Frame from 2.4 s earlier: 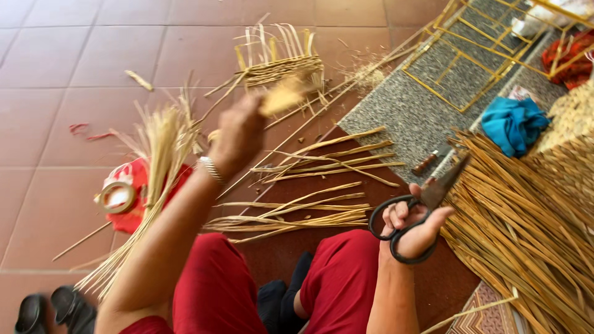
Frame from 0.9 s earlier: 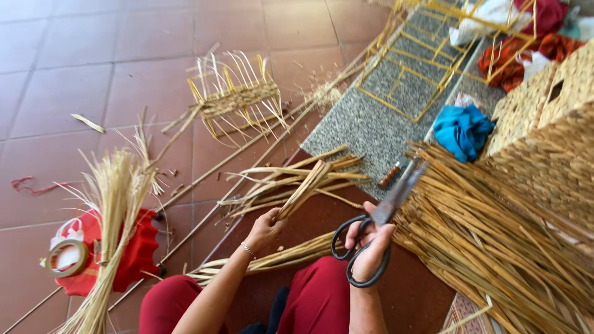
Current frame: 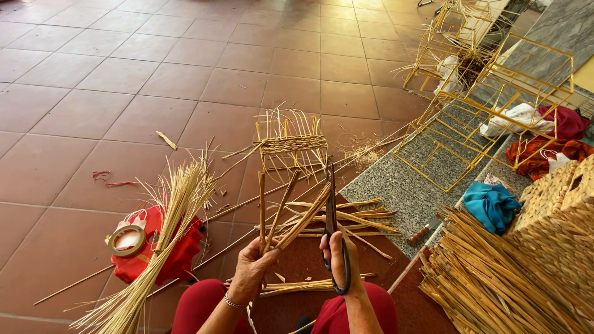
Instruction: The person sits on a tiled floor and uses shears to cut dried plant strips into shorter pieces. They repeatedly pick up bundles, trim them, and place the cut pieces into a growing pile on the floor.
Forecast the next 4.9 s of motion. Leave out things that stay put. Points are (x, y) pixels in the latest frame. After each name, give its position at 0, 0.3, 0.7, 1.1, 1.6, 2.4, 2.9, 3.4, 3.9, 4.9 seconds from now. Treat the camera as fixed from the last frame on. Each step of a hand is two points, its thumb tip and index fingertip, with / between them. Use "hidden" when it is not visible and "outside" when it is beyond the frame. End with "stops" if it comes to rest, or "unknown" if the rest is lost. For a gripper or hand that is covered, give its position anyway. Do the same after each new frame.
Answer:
black-handled metal shears: (332, 227) (326, 227) (320, 228) (322, 230) (321, 239) (318, 233) (323, 238) (318, 235) (321, 233) (311, 250)
small bunch of dried plant strips: (267, 246) (262, 248) (258, 248) (259, 247) (262, 248) (272, 247) (274, 247) (278, 247) (278, 250) (119, 169)
left hand: (277, 250)/(277, 244) (272, 251)/(273, 245) (266, 249)/(266, 244) (267, 248)/(266, 246) (262, 241)/(268, 238) (271, 246)/(277, 253) (272, 248)/(279, 254) (279, 253)/(284, 251) (282, 255)/(284, 254) (105, 154)/(131, 158)
right hand: (337, 232)/(324, 218) (327, 230)/(314, 228) (329, 236)/(310, 219) (328, 237)/(311, 234) (334, 248)/(307, 235) (322, 239)/(312, 229) (330, 245)/(309, 235) (322, 245)/(312, 227) (324, 240)/(314, 235) (329, 245)/(297, 252)

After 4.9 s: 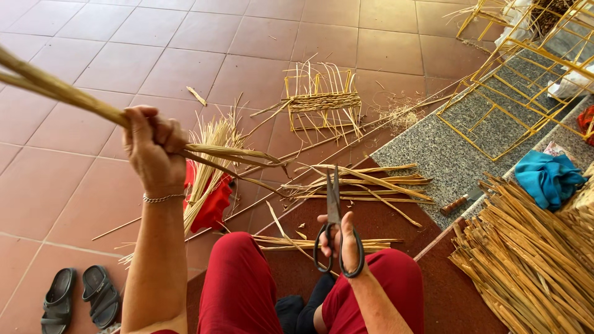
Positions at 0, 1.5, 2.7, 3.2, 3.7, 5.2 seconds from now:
black-handled metal shears: (334, 219) (320, 214) (515, 255) (508, 251) (434, 222) (369, 210)
small bunch of dried plant strips: (144, 128) (132, 184) (362, 188) (362, 189) hidden hidden
bunch of broad dried plant strips: (306, 244) (306, 244) (306, 244) (331, 251) (333, 198) (300, 211)
left hand: (128, 112)/(153, 117) (73, 173)/(97, 175) (382, 201)/(389, 188) (351, 246)/(351, 240) (351, 197)/(353, 197) (310, 215)/(311, 206)
right hand: (354, 215)/(321, 219) (329, 210)/(310, 219) (545, 275)/(500, 239) (534, 270)/(487, 234) (450, 229)/(420, 211) (380, 218)/(355, 200)

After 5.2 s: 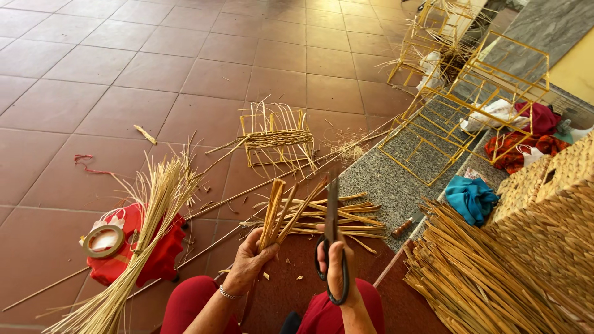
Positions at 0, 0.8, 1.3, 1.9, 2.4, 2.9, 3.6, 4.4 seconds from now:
black-handled metal shears: (331, 237) (314, 238) (308, 242) (316, 236) (326, 235) (330, 244) (301, 259) (319, 247)
bunch of broad dried plant strips: (265, 243) (272, 244) (277, 239) (281, 238) (271, 234) (200, 142) (104, 170) (104, 194)
left hand: (276, 246)/(277, 237) (278, 245)/(283, 248) (276, 239)/(279, 232) (280, 242)/(282, 239) (278, 238)/(273, 223) (216, 145)/(223, 144) (68, 154)/(91, 157) (46, 172)/(70, 179)
right hand: (341, 244)/(319, 228) (316, 244)/(310, 230) (317, 253)/(300, 238) (316, 244)/(313, 230) (334, 237)/(313, 234) (344, 242)/(316, 241) (316, 254)/(289, 259) (327, 245)/(305, 247)

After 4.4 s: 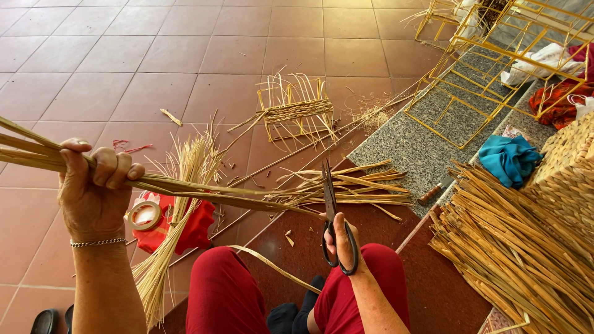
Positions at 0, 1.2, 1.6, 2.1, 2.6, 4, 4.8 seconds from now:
black-handled metal shears: (333, 218) (377, 220) (465, 244) (471, 242) (457, 241) (389, 240) (312, 277)
bunch of broad dried plant strips: (125, 176) (128, 163) (307, 193) (336, 191) stops
single long dried plant strip: (274, 266) (274, 266) (274, 266) (274, 266) (289, 270) (285, 193) (134, 147)
left hand: (65, 156)/(86, 161) (104, 149)/(102, 139) (330, 186)/(333, 183) (350, 237)/(356, 225) (324, 283)/(325, 277) (298, 184)/(302, 181) (6, 125)/(47, 127)
right hand: (341, 215)/(320, 218) (401, 219)/(362, 212) (488, 257)/(449, 229) (495, 256)/(455, 228) (481, 256)/(440, 226) (410, 244)/(370, 227) (332, 274)/(300, 270)

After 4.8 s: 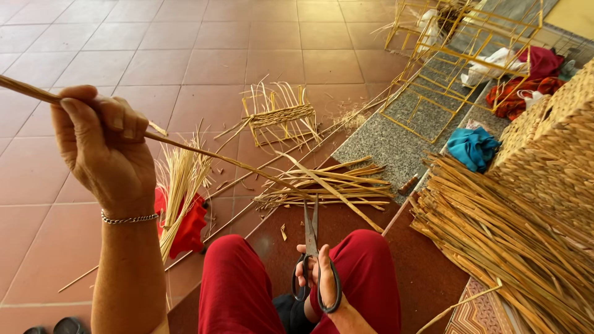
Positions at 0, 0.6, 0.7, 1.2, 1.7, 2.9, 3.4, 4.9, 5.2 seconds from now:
black-handled metal shears: (312, 252) (320, 237) (323, 238) (420, 241) (460, 290) outside (506, 269) (455, 250) (433, 247)
single long dried plant strip: (153, 136) (131, 156) (127, 155) (300, 168) hidden hidden hidden hidden hidden
thick bundle of long dried plant strips: hidden hidden hidden hidden hidden (501, 290) (502, 261) (438, 235) (414, 239)
left hand: (70, 108)/(99, 110) (30, 136)/(60, 133) (41, 136)/(66, 130) (330, 166)/(332, 155) (341, 202)/(345, 188) (354, 206)/(358, 199) (433, 245)/(454, 227) (413, 230)/(426, 194) (426, 231)/(415, 212)
right hand: (329, 246)/(300, 248) (332, 232)/(306, 237) (337, 231)/(308, 237) (445, 247)/(401, 229) (445, 278)/(447, 279) outside (497, 261)/(496, 262) (438, 254)/(449, 239) (414, 258)/(418, 243)

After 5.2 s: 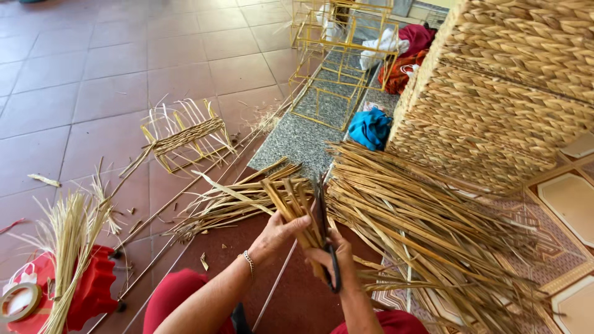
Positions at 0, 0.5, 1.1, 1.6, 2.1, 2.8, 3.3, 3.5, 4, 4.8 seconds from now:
black-handled metal shears: (325, 234) (334, 212) (400, 248) (323, 218) (278, 223) (281, 225) (285, 227) (288, 228) (268, 235) (280, 230)
thick bundle of long dried plant strips: (304, 230) (228, 210) (149, 204) (231, 219) (233, 223) (237, 228) (233, 228) (233, 225) (235, 226) (237, 232)
left hand: (307, 221)/(305, 203) (217, 183)/(225, 193) (141, 179)/(143, 170) (243, 196)/(248, 198) (252, 209)/(250, 204) (256, 215)/(255, 208) (243, 214)/(246, 206) (246, 209)/(246, 201) (251, 210)/(248, 199) (253, 214)/(258, 207)
right hand: (307, 249)/(313, 233) (327, 215)/(326, 206) (387, 251)/(394, 252) (321, 228)/(316, 215) (283, 229)/(273, 214) (280, 234)/(278, 217) (288, 232)/(276, 233) (290, 237)/(276, 228) (270, 243)/(267, 227) (283, 239)/(274, 222)

